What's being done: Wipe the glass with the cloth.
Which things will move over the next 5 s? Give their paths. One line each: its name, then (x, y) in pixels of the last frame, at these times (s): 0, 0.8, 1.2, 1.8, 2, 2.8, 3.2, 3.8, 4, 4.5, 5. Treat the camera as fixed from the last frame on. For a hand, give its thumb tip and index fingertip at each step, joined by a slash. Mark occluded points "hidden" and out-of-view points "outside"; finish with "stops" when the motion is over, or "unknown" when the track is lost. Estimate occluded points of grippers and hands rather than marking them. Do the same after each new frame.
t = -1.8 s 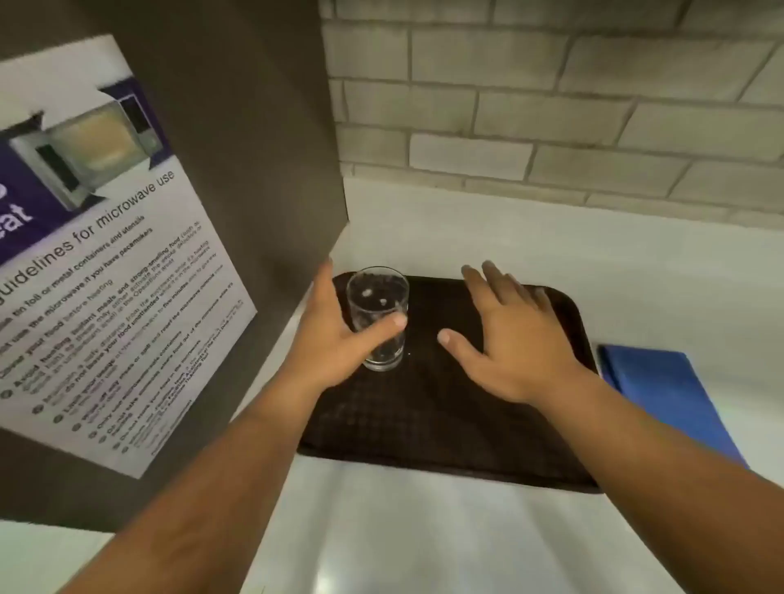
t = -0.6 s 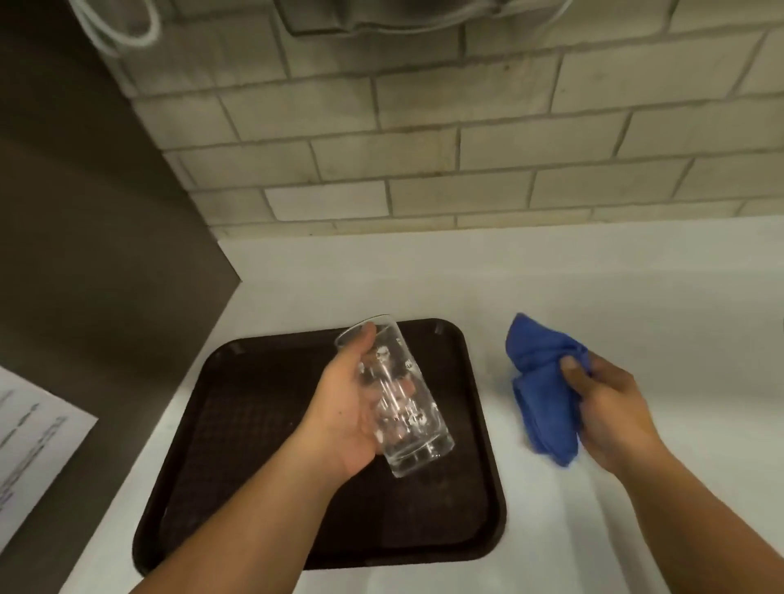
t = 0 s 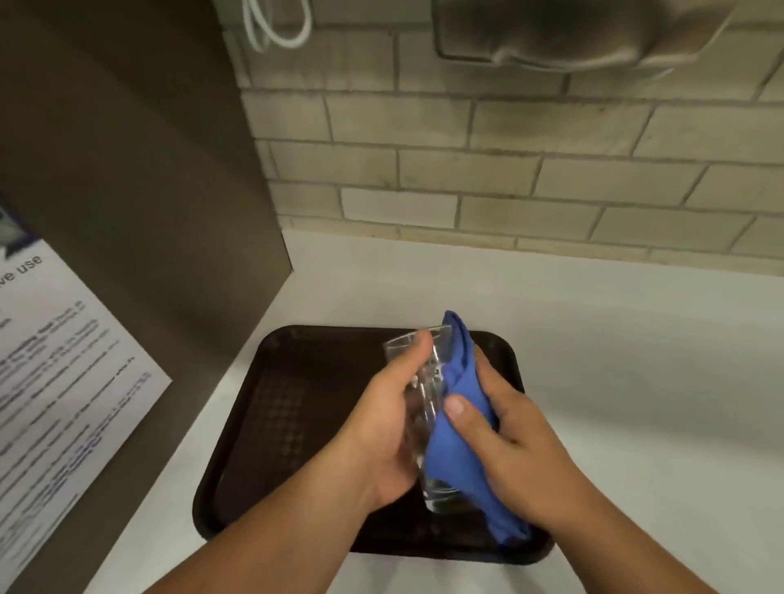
clear drinking glass: (429, 416) (373, 387) (366, 378) (380, 382) (371, 388) (381, 361) (363, 364) (375, 355) (357, 335) (361, 339) (360, 343)
blue cloth: (463, 435) (370, 395) (370, 391) (389, 380) (367, 399) (376, 338) (360, 370) (375, 319) (360, 359) (370, 369) (365, 363)
left hand: (433, 336)/(476, 369) (380, 310)/(427, 344) (370, 297)/(416, 336) (348, 304)/(410, 341) (356, 314)/(413, 345) (344, 293)/(405, 318) (343, 293)/(406, 331) (364, 278)/(414, 306) (342, 260)/(380, 301) (350, 261)/(382, 303) (352, 267)/(385, 304)
right hand: (445, 394)/(438, 338) (372, 370)/(377, 321) (363, 401)/(371, 340) (400, 370)/(395, 306) (373, 406)/(393, 318) (389, 305)/(370, 283) (367, 382)/(365, 316) (389, 281)/(377, 283) (371, 352)/(354, 318) (372, 363)/(360, 322) (368, 360)/(359, 326)

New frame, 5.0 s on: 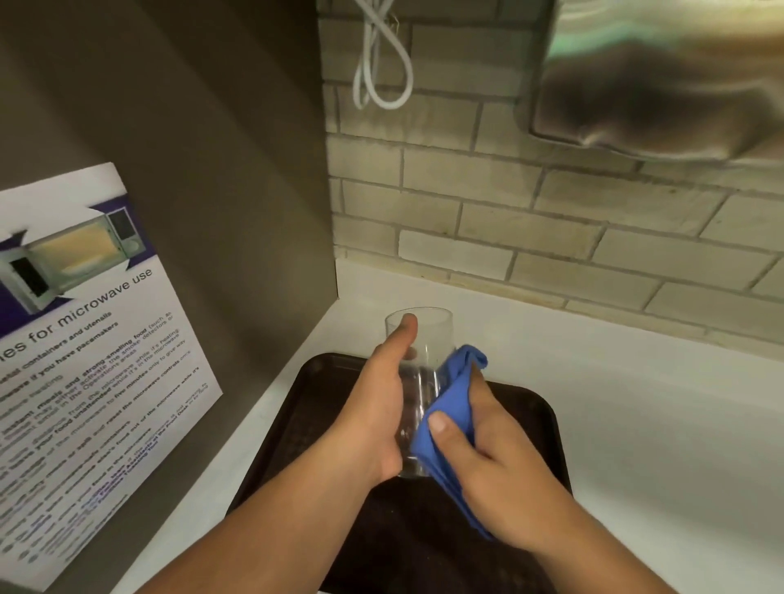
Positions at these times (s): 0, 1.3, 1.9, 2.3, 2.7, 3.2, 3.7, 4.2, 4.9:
clear drinking glass: (419, 389) (429, 413) (435, 409) (427, 398) (437, 401) (442, 396) (439, 402) (440, 394) (444, 398)
blue cloth: (450, 423) (452, 395) (462, 371) (454, 368) (466, 374) (465, 367) (463, 364) (458, 360) (466, 358)
left hand: (420, 314)/(441, 352) (427, 328)/(463, 377) (434, 321)/(468, 360) (406, 315)/(461, 360) (410, 319)/(460, 350) (433, 317)/(476, 356) (430, 323)/(469, 355) (394, 322)/(452, 355) (426, 320)/(470, 355)
right hand: (429, 409)/(420, 373) (440, 374)/(433, 366) (471, 327)/(451, 347) (437, 355)/(434, 359) (474, 319)/(449, 352) (477, 318)/(455, 340) (473, 316)/(452, 341) (460, 314)/(451, 351) (478, 312)/(459, 343)

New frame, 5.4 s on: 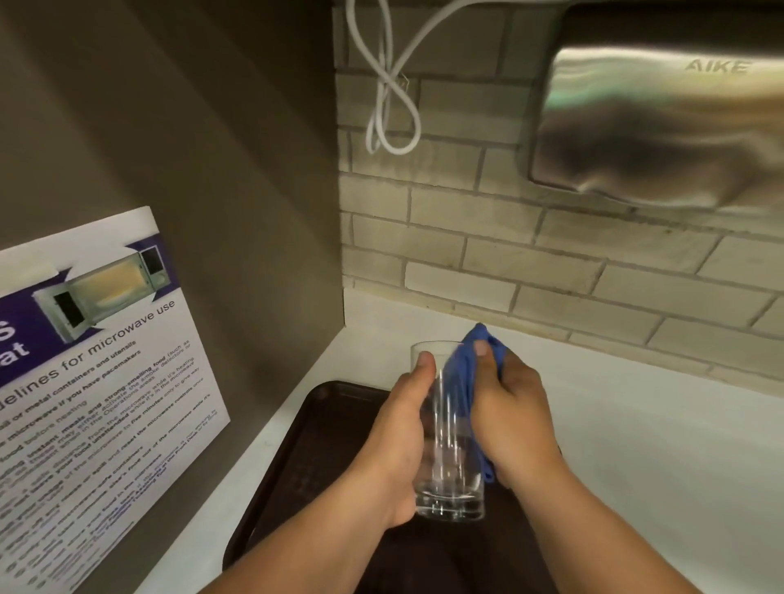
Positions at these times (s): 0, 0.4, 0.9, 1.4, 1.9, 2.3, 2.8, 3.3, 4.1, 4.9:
clear drinking glass: (446, 431) (436, 426) (439, 431) (435, 418) (440, 421) (418, 395) (418, 388) (439, 405) (410, 386) (417, 402)
blue cloth: (467, 389) (456, 389) (463, 392) (461, 389) (461, 383) (447, 404) (446, 399) (457, 370) (433, 420) (446, 390)
left hand: (435, 354)/(466, 379) (407, 352)/(459, 383) (404, 351)/(458, 379) (416, 347)/(440, 363) (414, 348)/(450, 369) (395, 331)/(430, 369) (403, 323)/(430, 355) (411, 339)/(460, 364) (387, 329)/(424, 356) (402, 330)/(425, 358)
right hand: (481, 341)/(467, 374) (448, 367)/(446, 378) (472, 332)/(457, 378) (439, 369)/(438, 374) (460, 340)/(449, 361) (444, 361)/(426, 381) (442, 363)/(427, 373) (464, 310)/(447, 349) (408, 394)/(409, 386) (451, 341)/(439, 380)

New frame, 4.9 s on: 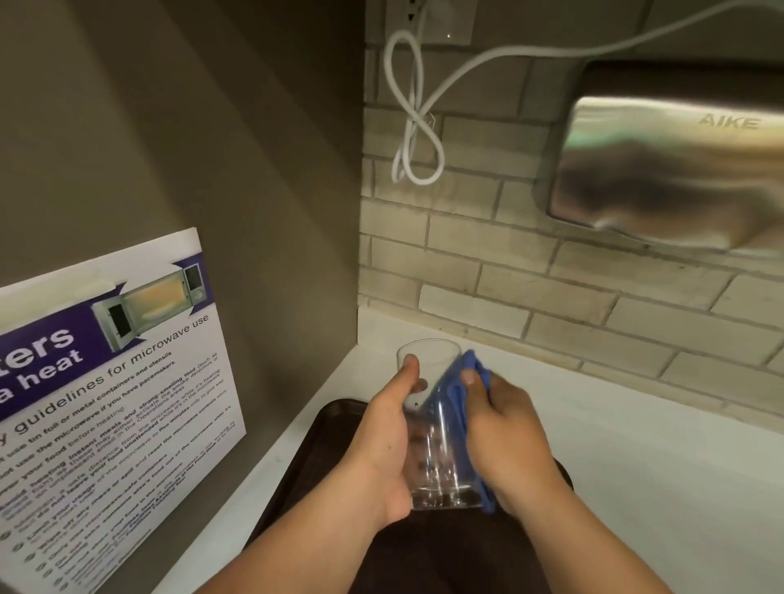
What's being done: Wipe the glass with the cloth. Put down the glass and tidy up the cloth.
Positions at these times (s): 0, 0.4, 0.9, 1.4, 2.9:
clear drinking glass: (436, 425) (454, 443) (427, 377) (381, 466) (429, 475)
blue cloth: (463, 414) (469, 381) (430, 481) (477, 429) (729, 545)
left hand: (424, 354)/(442, 381) (422, 363)/(476, 397) (464, 377)/(424, 340) (417, 488)/(385, 434) (671, 541)/(648, 535)
right hand: (469, 366)/(456, 404) (462, 341)/(457, 367) (450, 419)/(417, 427) (475, 400)/(456, 393) outside

